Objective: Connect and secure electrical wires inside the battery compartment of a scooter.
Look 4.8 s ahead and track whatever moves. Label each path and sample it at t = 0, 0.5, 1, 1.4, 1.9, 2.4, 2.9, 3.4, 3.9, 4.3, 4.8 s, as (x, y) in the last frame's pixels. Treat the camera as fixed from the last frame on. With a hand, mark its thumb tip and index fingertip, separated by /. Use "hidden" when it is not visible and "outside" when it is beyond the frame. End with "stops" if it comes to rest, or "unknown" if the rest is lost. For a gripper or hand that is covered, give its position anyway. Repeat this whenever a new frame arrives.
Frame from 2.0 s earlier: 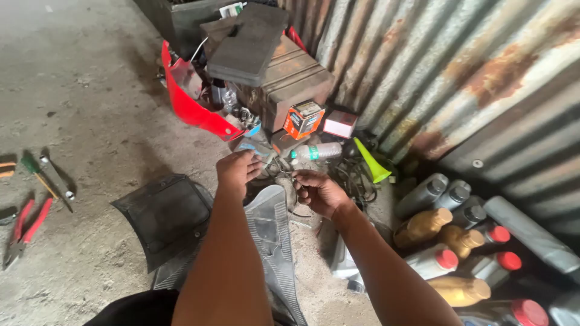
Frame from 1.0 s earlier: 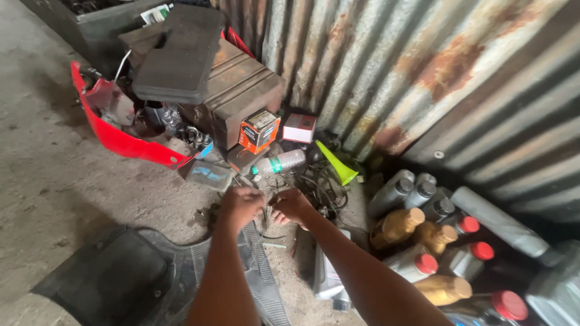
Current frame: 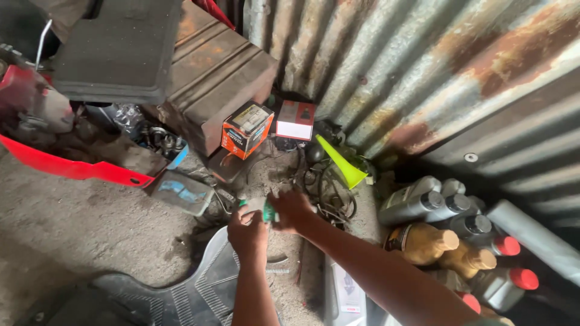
thin light-coloured wire: (232, 207) (229, 206) (223, 209) (221, 208) (212, 208) outside hidden hidden hidden hidden outside
clear plastic water bottle with green label: (270, 209) (361, 206) (356, 202) (356, 202) (356, 202) hidden hidden hidden hidden hidden hidden
left hand: (258, 212)/(247, 206) (262, 211)/(256, 206) (248, 216)/(242, 210) (242, 216)/(237, 213) (238, 214)/(236, 210) outside/(25, 197) unknown
right hand: (273, 229)/(272, 197) (318, 192)/(323, 164) (266, 177)/(259, 163) (264, 172)/(256, 164) (249, 194)/(252, 192) (24, 206)/(32, 184) unknown

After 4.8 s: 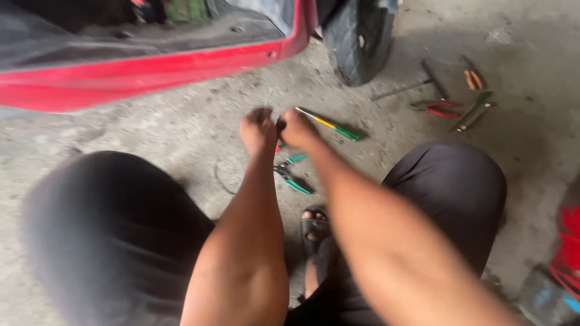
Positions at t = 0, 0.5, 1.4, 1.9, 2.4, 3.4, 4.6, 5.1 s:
thin light-coloured wire: (268, 102) (269, 160) (217, 30) outside (231, 8) (234, 13) (240, 6) (239, 1)
green-handled wire stripper: (290, 173) (291, 160) (261, 39) outside (262, 16) (255, 21) (254, 13) (268, 21)
left hand: (267, 112)/(267, 110) (266, 166)/(269, 162) (214, 10)/(215, 9) outside outside/(229, 3) (233, 2)/(236, 5) outside/(232, 11) outside/(221, 0)
right hand: (278, 131)/(282, 128) (289, 168)/(291, 168) (258, 34)/(261, 46) (268, 2)/(265, 0) (261, 38)/(271, 24) (257, 42)/(255, 20) (251, 33)/(252, 9) (258, 28)/(247, 15)

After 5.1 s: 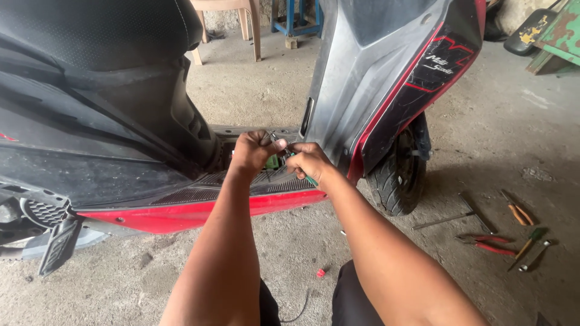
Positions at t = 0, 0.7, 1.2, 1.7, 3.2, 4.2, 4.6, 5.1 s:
green-handled wire stripper: (295, 163) (301, 147) (292, 140) (293, 139) (294, 149) (288, 159) stops
left hand: (286, 143)/(261, 150) (283, 145)/(262, 154) (282, 153)/(263, 159) (281, 156)/(274, 159) (276, 150)/(283, 147) (264, 150)/(267, 149) (267, 151)/(269, 148) (268, 152)/(272, 148)
right hand: (289, 165)/(281, 156) (290, 153)/(291, 143) (279, 143)/(280, 146) (282, 145)/(284, 148) (288, 151)/(297, 149) (289, 172)/(288, 165) (293, 172)/(296, 151) (293, 171)/(293, 161)

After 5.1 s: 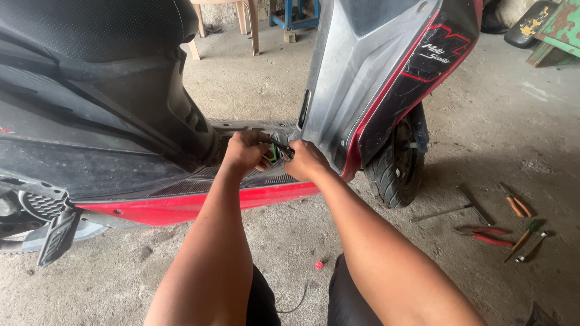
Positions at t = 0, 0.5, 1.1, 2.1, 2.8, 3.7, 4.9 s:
thin light-coloured wire: (268, 139) (268, 140) (268, 140) (278, 136) (281, 153) (282, 152) (280, 159)
green-handled wire stripper: (286, 149) (287, 149) (288, 149) (295, 158) (301, 141) (298, 142) (305, 182)
left hand: (267, 146)/(271, 142) (267, 145)/(270, 141) (268, 145)/(271, 143) (281, 129)/(264, 138) (282, 166)/(272, 161) (281, 157)/(276, 151) (266, 163)/(265, 161)
right hand: (292, 165)/(291, 155) (295, 165)/(291, 156) (294, 164)/(291, 158) (284, 159)/(285, 154) (287, 145)/(284, 144) (290, 143)/(296, 144) (291, 158)/(296, 146)

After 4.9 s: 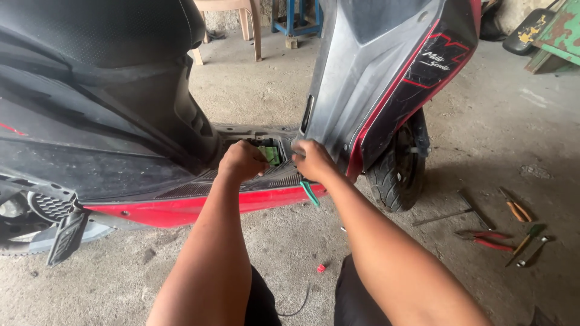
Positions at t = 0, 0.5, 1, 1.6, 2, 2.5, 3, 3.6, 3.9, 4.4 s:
thin light-coloured wire: (279, 163) (275, 156) (277, 155) (252, 145) (260, 145) (255, 144) (258, 132) (257, 129) (265, 117) (262, 129)
left hand: (266, 167)/(265, 165) (268, 165)/(271, 160) (272, 168)/(267, 162) (247, 146)/(251, 144) (256, 146)/(257, 146) (250, 145)/(246, 148) (216, 124)/(216, 126) (237, 145)/(230, 147) (226, 150)/(231, 147) (236, 153)/(242, 156)
right hand: (291, 162)/(295, 150) (282, 154)/(282, 154) (287, 153)/(286, 153) (299, 142)/(295, 143) (262, 149)/(267, 155) (270, 147)/(265, 146) (259, 137)/(260, 133) (262, 131)/(258, 131) (262, 129)/(262, 129) (260, 136)/(259, 136)

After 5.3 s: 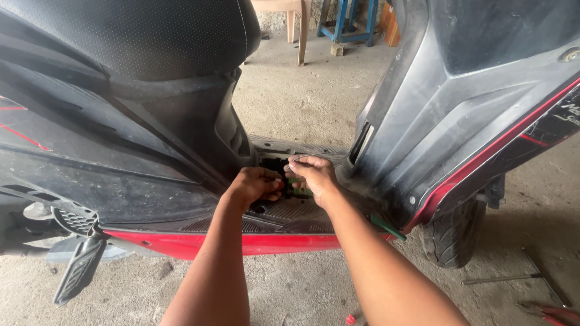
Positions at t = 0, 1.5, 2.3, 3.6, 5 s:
thin light-coloured wire: (290, 160) (290, 164) (295, 168) (298, 174) (299, 171)
left hand: (279, 181)/(280, 179) (274, 178)/(277, 175) (274, 176)/(275, 182) (266, 177)/(267, 177) (268, 180)/(270, 177)
right hand: (291, 165)/(290, 160) (286, 165)/(285, 163) (286, 176)/(288, 176) (284, 183)/(283, 183) (283, 184)/(284, 183)

